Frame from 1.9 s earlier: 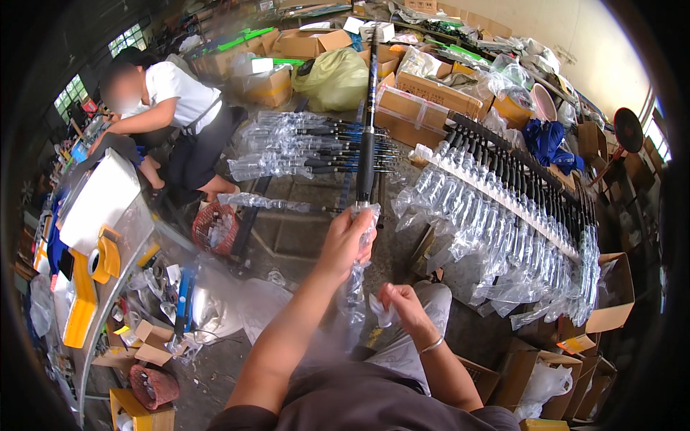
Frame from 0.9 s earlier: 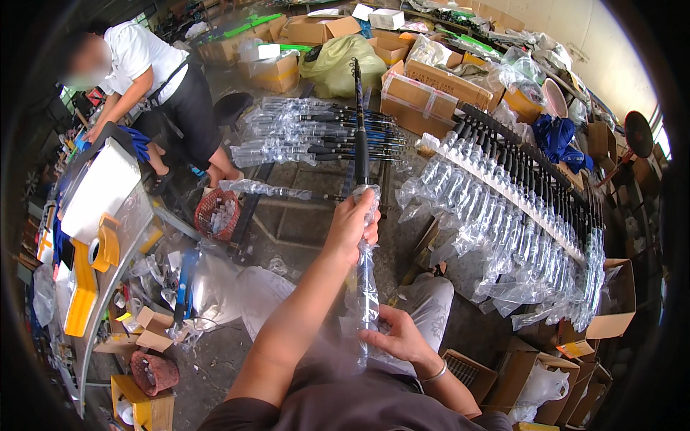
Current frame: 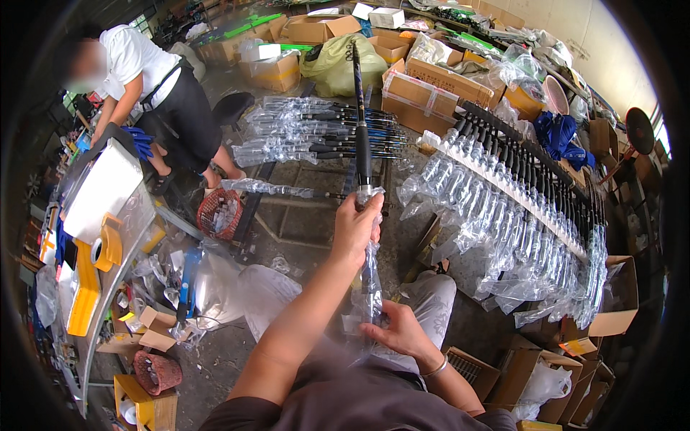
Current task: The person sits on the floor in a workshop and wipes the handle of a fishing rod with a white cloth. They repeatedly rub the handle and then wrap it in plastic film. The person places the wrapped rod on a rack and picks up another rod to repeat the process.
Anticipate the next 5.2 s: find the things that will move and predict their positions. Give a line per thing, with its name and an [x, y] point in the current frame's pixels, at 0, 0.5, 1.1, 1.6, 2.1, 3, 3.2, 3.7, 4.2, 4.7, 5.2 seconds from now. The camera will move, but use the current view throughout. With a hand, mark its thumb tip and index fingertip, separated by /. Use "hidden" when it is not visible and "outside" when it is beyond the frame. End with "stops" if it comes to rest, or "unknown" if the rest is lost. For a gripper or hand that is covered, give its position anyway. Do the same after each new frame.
black fishing rod with plastic-wrapped handle: [363, 151] [371, 158] [380, 166] [382, 169] [381, 167] [374, 171] [368, 163] [374, 172] [535, 163] [590, 223] [591, 222]
left hand: [381, 194]/[375, 204] [388, 204]/[381, 209] [385, 251]/[385, 233] [389, 264]/[384, 237] [380, 176]/[353, 147] [354, 170]/[360, 153] [369, 165]/[360, 153] [355, 179]/[362, 157] [388, 242]/[390, 246] [438, 318]/[444, 306] [439, 313]/[441, 310]
right hand: [363, 328]/[369, 314] [359, 320]/[374, 308] [368, 342]/[374, 327] [364, 343]/[373, 327] [366, 333]/[372, 316] [370, 332]/[379, 319] [370, 332]/[380, 319] [371, 330]/[378, 316] [469, 307]/[477, 291] [562, 300]/[565, 305] [580, 282]/[583, 286]

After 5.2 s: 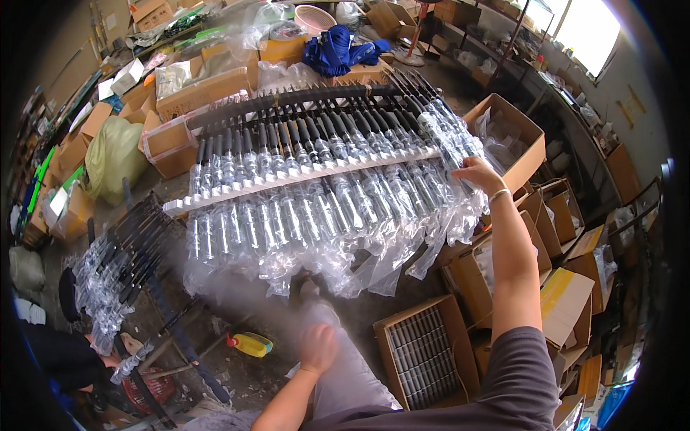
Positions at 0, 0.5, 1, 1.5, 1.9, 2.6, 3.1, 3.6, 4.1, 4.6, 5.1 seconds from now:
black and blue fishing rod with plastic-wrapped handle: hidden hidden hidden hidden hidden [140, 290] [140, 290] [106, 294] hidden hidden outside
white cloth: hidden hidden hidden hidden [377, 297] [329, 350] [345, 345] [344, 341] [334, 317] [311, 316] [265, 362]
left hand: [334, 338]/[333, 334] [332, 344]/[334, 331] [331, 344]/[333, 333] [334, 343]/[335, 331] [346, 339]/[344, 327] [161, 327]/[152, 321] [138, 306]/[131, 299] [109, 316]/[102, 312] unknown
right hand: [455, 176]/[462, 175] [453, 171]/[460, 168] [457, 169]/[456, 163] [445, 174]/[455, 157] [405, 265]/[378, 273] [334, 341]/[323, 333] [347, 332]/[337, 334] [345, 328]/[335, 328] [338, 303]/[327, 307] [303, 304]/[297, 301] [253, 353]/[243, 348]

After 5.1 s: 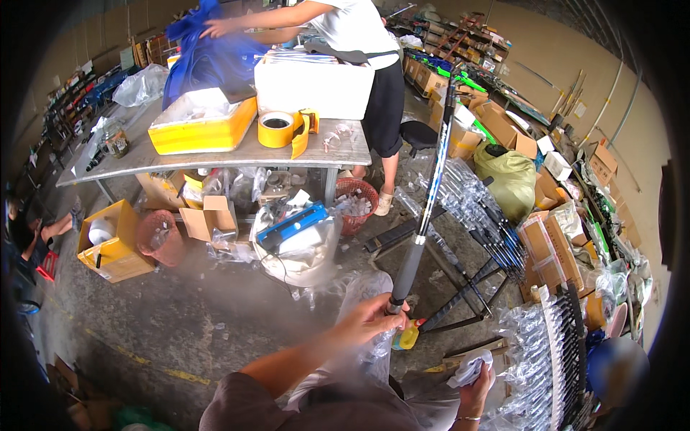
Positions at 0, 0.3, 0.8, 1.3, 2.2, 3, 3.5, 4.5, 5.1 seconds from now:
black and blue fishing rod with plastic-wrapped handle: [408, 269] [401, 271] [428, 240] [486, 219] [485, 185] [491, 185] [485, 208] [502, 254] [501, 274]
white cloth: [470, 369] [477, 349] [496, 288] [494, 279] [498, 276] [491, 293] [514, 310] [525, 250] [525, 265]
left hand: [397, 321]/[407, 304] [395, 320]/[406, 308] [421, 290]/[426, 290] [477, 283]/[476, 276] [486, 260]/[478, 258] [486, 259]/[477, 256] [480, 266]/[471, 270] [467, 292]/[467, 272] [468, 306]/[471, 286]
right hand: [485, 361]/[484, 353] [482, 350]/[488, 332] [515, 295]/[509, 277] [509, 281]/[498, 266] [520, 274]/[518, 270] [503, 303]/[492, 295] [527, 290]/[526, 290] [519, 270]/[521, 247] [519, 277]/[531, 255]

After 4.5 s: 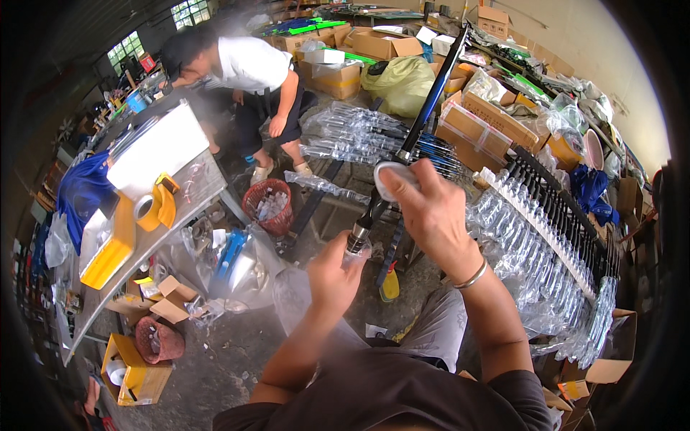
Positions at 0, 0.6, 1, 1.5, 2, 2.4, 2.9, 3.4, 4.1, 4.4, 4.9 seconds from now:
black and blue fishing rod with plastic-wrapped handle: [385, 190] [396, 209] [390, 202] [406, 209] [406, 213] [414, 216] [422, 221] [413, 222] [411, 215] [409, 219] [409, 222]
white cloth: [392, 179] [405, 194] [388, 210] [418, 188] [405, 218] [425, 208] [444, 200] [432, 207] [402, 248] [408, 239] [403, 249]
left hand: [365, 250]/[352, 233] [377, 262]/[366, 243] [373, 262]/[360, 244] [384, 271]/[373, 254] [382, 273]/[381, 264] [387, 273]/[390, 277] [385, 273]/[394, 280] [379, 273]/[399, 280] [370, 272]/[393, 288] [369, 276]/[393, 291] [369, 277]/[394, 294]
right hand: [402, 202]/[383, 181] [410, 207]/[402, 182] [402, 218]/[387, 199] [420, 211]/[404, 192] [420, 226]/[402, 210] [430, 223]/[416, 207] [428, 221]/[417, 212] [423, 225]/[410, 218] [416, 239]/[398, 235] [419, 236]/[404, 231] [418, 245]/[401, 239]

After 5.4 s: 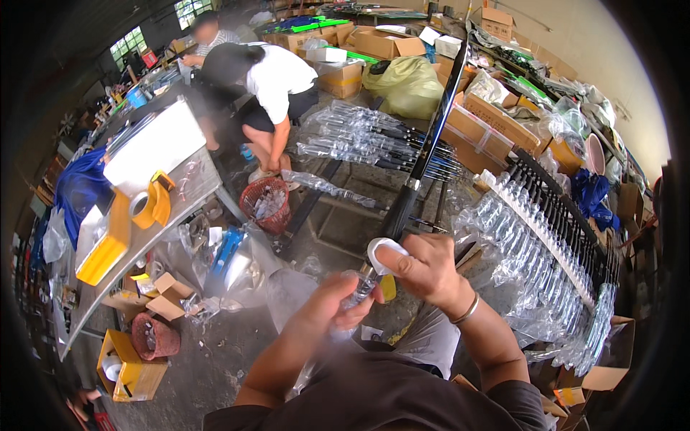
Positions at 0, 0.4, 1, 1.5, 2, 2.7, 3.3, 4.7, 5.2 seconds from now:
black and blue fishing rod with plastic-wrapped handle: [398, 215] [394, 225] [394, 219] [397, 222] [395, 230] [396, 218] [393, 233] [398, 248] [388, 250]
white cloth: [384, 253] [415, 205] [401, 217] [407, 213] [414, 205] [384, 251] [392, 259] [417, 221] [411, 237]
left hand: [352, 273]/[379, 301] [348, 271]/[374, 306] [367, 281]/[359, 275] [365, 279]/[354, 267] [364, 287]/[362, 278] [365, 294]/[371, 273] [366, 314]/[377, 303] [357, 313]/[365, 324] [347, 316]/[359, 325]
right hand: [399, 257]/[387, 241] [408, 230]/[399, 211] [403, 242]/[392, 226] [415, 229]/[407, 212] [419, 225]/[413, 205] [398, 257]/[388, 238] [403, 258]/[391, 246] [416, 235]/[413, 222] [409, 238]/[411, 227]

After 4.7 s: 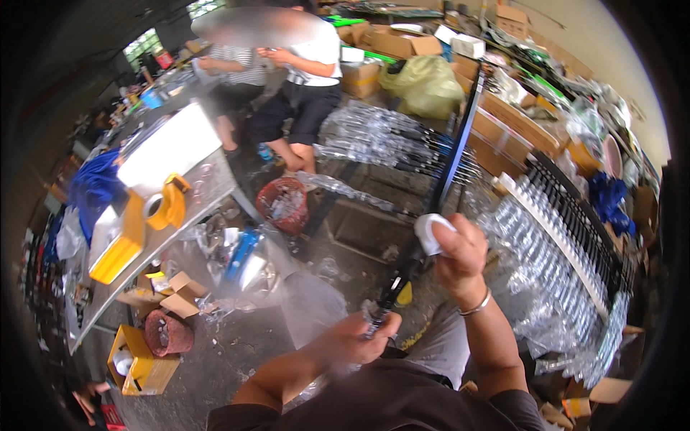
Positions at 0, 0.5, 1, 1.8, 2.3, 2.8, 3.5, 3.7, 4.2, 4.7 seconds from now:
black and blue fishing rod with plastic-wrapped handle: [412, 259] [401, 260] [394, 263] [392, 263] [394, 267] [398, 269] [404, 272] [403, 278] [373, 281] [463, 273]
white cloth: [431, 232] [425, 249] [413, 291] [411, 290] [413, 292] [419, 292] [430, 290] [432, 282] [430, 276] [526, 339]
left hand: [368, 324]/[376, 335] [357, 326]/[370, 335] [359, 321]/[366, 322] [364, 323]/[370, 319] [370, 324]/[374, 319] [373, 327]/[375, 320] [377, 327]/[381, 318] [377, 332]/[382, 322] [358, 320]/[362, 319] [428, 322]/[429, 319]
right hand: [430, 245]/[427, 233] [423, 249]/[425, 239] [415, 252]/[401, 262] [414, 245]/[399, 256] [418, 244]/[401, 252] [422, 245]/[409, 255] [434, 241]/[421, 252] [439, 237]/[429, 248] [439, 249]/[426, 258] [549, 323]/[538, 323]

